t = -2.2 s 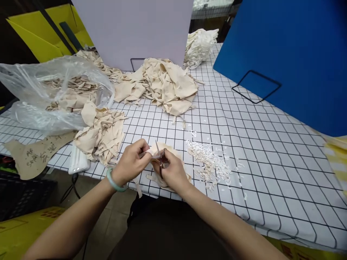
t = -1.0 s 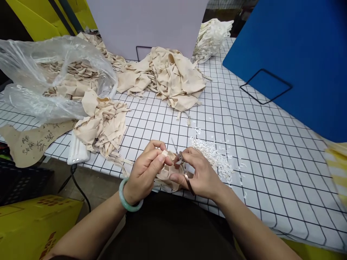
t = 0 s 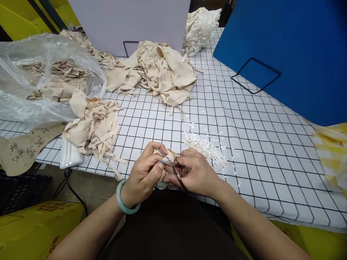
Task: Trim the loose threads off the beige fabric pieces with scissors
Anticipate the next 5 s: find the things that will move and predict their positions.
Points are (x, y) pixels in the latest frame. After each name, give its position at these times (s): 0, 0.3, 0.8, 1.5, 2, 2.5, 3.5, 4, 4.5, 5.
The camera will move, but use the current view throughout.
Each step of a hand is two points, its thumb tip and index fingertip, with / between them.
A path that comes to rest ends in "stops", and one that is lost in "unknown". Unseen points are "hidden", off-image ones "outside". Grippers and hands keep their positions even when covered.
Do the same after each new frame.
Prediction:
metal scissors: (173, 164) (183, 164) (229, 156) (181, 57) (170, 134) (190, 145) stops
beige fabric piece with straps: (166, 165) (162, 158) (177, 164) (164, 68) (158, 68) (158, 68) (158, 68) (158, 68) (158, 68) hidden
beige fabric piece with straps: hidden hidden hidden hidden hidden hidden hidden (136, 132) (126, 137) (124, 136)
small heap of beige fabric pieces: (93, 125) (93, 125) (93, 125) (93, 125) (93, 125) (93, 125) (122, 139) (118, 143) (113, 145) (113, 145)
left hand: (164, 161)/(173, 174) (180, 157)/(187, 173) (167, 143)/(163, 153) (158, 62)/(160, 48) (175, 123)/(181, 132) (166, 154)/(158, 133) (102, 144)/(109, 129) (121, 161)/(129, 165) (112, 124)/(117, 124) (126, 152)/(139, 152)
right hand: (160, 179)/(184, 178) (174, 173)/(193, 178) (213, 157)/(222, 153) (170, 68)/(172, 66) (171, 146)/(169, 138) (179, 149)/(179, 151) (139, 141)/(140, 138) (149, 142)/(143, 141) (122, 119)/(126, 123) (120, 123)/(119, 126)

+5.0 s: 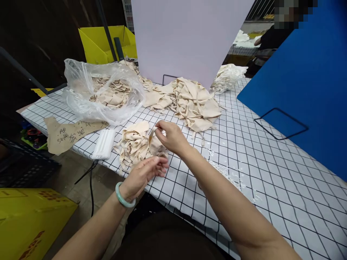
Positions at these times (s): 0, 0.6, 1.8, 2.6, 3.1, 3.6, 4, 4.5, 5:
metal scissors: (208, 171) (208, 171) (207, 171) (215, 166) (202, 159) (205, 161) (203, 159) (213, 166) (210, 179)
beige fabric piece with straps: (156, 144) (165, 156) (161, 152) (171, 162) (174, 162) (180, 163) (180, 164) (182, 160) (178, 161)
left hand: (160, 158)/(168, 161) (171, 175)/(180, 176) (147, 104)/(155, 113) (214, 179)/(211, 191) (212, 164)/(211, 175) (215, 169)/(218, 181) (216, 170)/(220, 181) (199, 162)/(203, 175) (199, 167)/(203, 180)
right hand: (156, 133)/(154, 135) (174, 167)/(170, 157) (218, 177)/(219, 180) (231, 179)/(230, 179) (222, 168)/(219, 171) (204, 173)/(203, 160) (204, 169)/(211, 161) (205, 177)/(207, 164) (201, 184)/(206, 181)

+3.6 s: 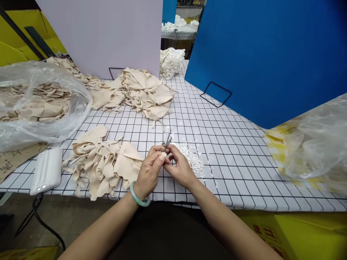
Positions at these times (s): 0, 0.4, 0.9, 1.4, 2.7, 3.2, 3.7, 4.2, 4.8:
metal scissors: (166, 147) (164, 146) (170, 149) (169, 161) (174, 173) (187, 171) (170, 170) (145, 151) (145, 159)
beige fabric piece with straps: (130, 162) (130, 163) (133, 158) (128, 161) (135, 162) (137, 166) (141, 173) (140, 170) (135, 172)
left hand: (164, 154)/(169, 164) (164, 155)/(171, 164) (149, 154)/(156, 164) (149, 159)/(156, 169) (166, 166)/(170, 177) (181, 177)/(186, 183) (123, 148)/(124, 152) (133, 157)/(130, 161) (131, 157)/(141, 165)
right hand: (162, 160)/(159, 148) (160, 156)/(166, 146) (158, 166)/(161, 151) (157, 173)/(164, 167) (165, 180)/(180, 187) (171, 180)/(177, 167) (160, 180)/(162, 168) (141, 156)/(138, 148) (127, 171)/(135, 168)

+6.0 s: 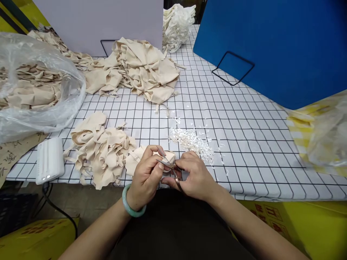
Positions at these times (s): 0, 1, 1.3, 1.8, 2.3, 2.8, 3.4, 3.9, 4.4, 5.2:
metal scissors: (172, 167) (225, 152) (224, 153) (219, 153) (219, 153) (219, 153) (219, 153) (219, 153) (219, 153) (220, 150)
beige fabric piece with straps: (142, 160) (152, 162) (153, 162) (137, 164) (147, 161) (127, 56) (127, 56) (127, 56) (127, 56) hidden
beige fabric piece with straps: hidden hidden hidden hidden hidden hidden (121, 140) (93, 147) (95, 157) hidden
left hand: (162, 162)/(170, 173) (137, 160)/(133, 169) (145, 169)/(148, 158) (106, 163)/(113, 145) (130, 146)/(142, 146) (120, 74)/(119, 60) (105, 149)/(104, 131) (93, 152)/(108, 153) (117, 168)/(134, 170) unknown
right hand: (160, 180)/(179, 178) (214, 156)/(227, 153) (216, 159)/(237, 159) (164, 161)/(161, 165) (145, 173)/(145, 151) (131, 87)/(125, 72) (149, 150)/(151, 155) (126, 198)/(124, 186) (136, 164)/(123, 155) (240, 153)/(229, 150)

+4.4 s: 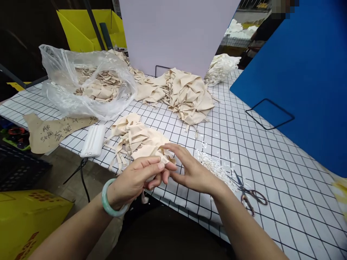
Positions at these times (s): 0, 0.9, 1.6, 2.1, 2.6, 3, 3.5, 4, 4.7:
metal scissors: (244, 190) (245, 187) (241, 186) (214, 180) (195, 172) (201, 186) (200, 189) (201, 188) (237, 200)
beige fabric piece with straps: (151, 149) hidden (170, 164) (166, 159) (165, 160) (166, 162) (169, 163) (172, 162) (173, 165)
right hand: (168, 168)/(161, 155) (269, 198)/(257, 191) (248, 192)/(236, 183) (208, 181)/(205, 173) (183, 177)/(189, 173) (194, 194)/(208, 195) (196, 197)/(214, 205) (197, 194)/(215, 204) (223, 193)/(229, 189)

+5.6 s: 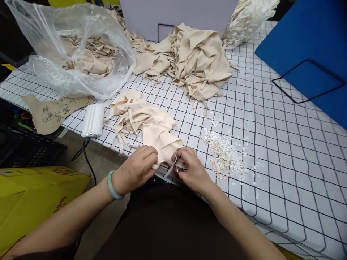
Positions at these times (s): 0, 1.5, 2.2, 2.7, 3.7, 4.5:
metal scissors: (175, 163) (211, 145) (203, 161) (201, 169) (208, 170) (193, 152)
beige fabric piece with straps: (162, 144) (177, 152) (183, 159) (178, 144) (181, 142) (174, 156)
left hand: (155, 167)/(154, 172) (181, 165)/(184, 172) (181, 146)/(186, 160) (196, 157)/(195, 174) (207, 160)/(210, 174) (160, 147)/(157, 138)
right hand: (176, 168)/(174, 163) (185, 148)/(194, 143) (185, 171)/(189, 162) (190, 179)/(208, 183) (196, 175)/(215, 187) (187, 154)/(189, 148)

